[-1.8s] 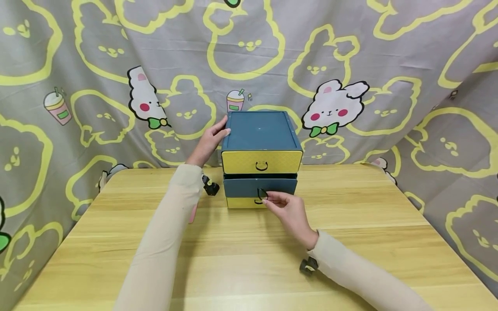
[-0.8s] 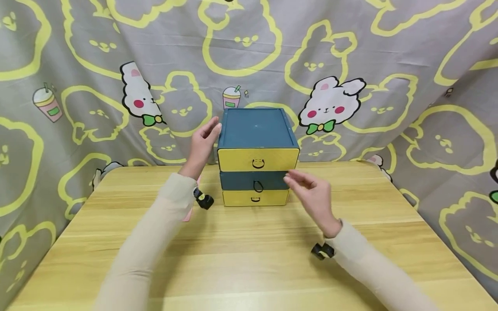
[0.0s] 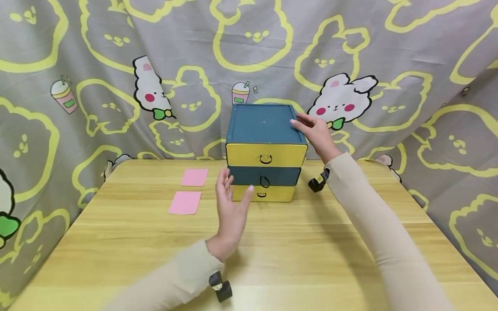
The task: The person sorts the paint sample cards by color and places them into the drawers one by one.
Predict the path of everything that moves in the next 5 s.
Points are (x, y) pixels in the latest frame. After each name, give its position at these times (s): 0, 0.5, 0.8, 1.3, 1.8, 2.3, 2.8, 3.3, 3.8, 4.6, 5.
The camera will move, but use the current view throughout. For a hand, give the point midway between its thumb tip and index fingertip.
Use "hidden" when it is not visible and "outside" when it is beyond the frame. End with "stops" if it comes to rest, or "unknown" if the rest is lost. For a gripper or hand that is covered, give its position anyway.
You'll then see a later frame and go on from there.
yellow drawer: (263, 194) (263, 194) (263, 194) (263, 192) (263, 192) (263, 192) (263, 197) (265, 210) (265, 218) stops
left hand: (237, 175) (265, 197) (265, 198) (263, 194) (262, 195) (263, 197) (262, 207) (263, 230) (263, 249) (214, 247) (182, 207)

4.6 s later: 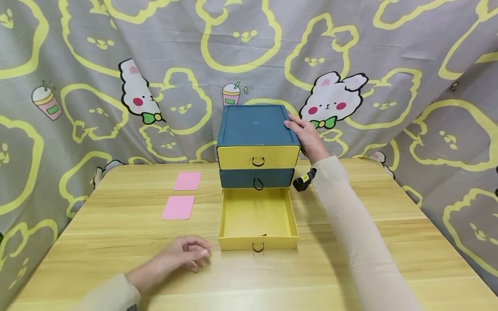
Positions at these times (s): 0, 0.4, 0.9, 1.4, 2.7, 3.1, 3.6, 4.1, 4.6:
pink paint sample card: (178, 207) (178, 207) (178, 207) (178, 208) (186, 198) (212, 199) (248, 212) (242, 223) (242, 223)
left hand: (207, 253) (173, 212) (167, 201) (167, 209) (173, 197) (198, 198) (234, 209) (215, 200) (177, 180)

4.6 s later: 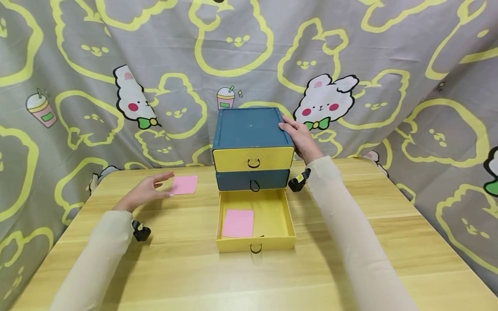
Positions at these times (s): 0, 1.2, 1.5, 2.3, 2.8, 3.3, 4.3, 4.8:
pink paint sample card: (184, 185) (186, 185) (186, 185) (208, 201) (240, 210) stops
left hand: (173, 184) (177, 186) (175, 186) (194, 201) (226, 211) (229, 209) (252, 255) (254, 246)

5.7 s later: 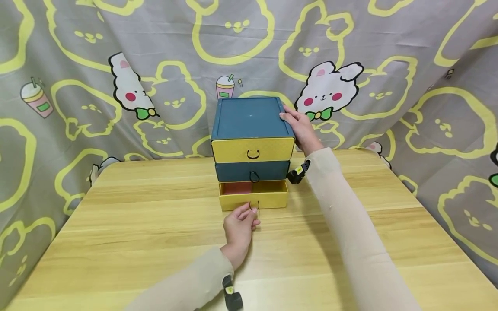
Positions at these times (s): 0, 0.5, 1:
left hand: (254, 208) (254, 195) (253, 197)

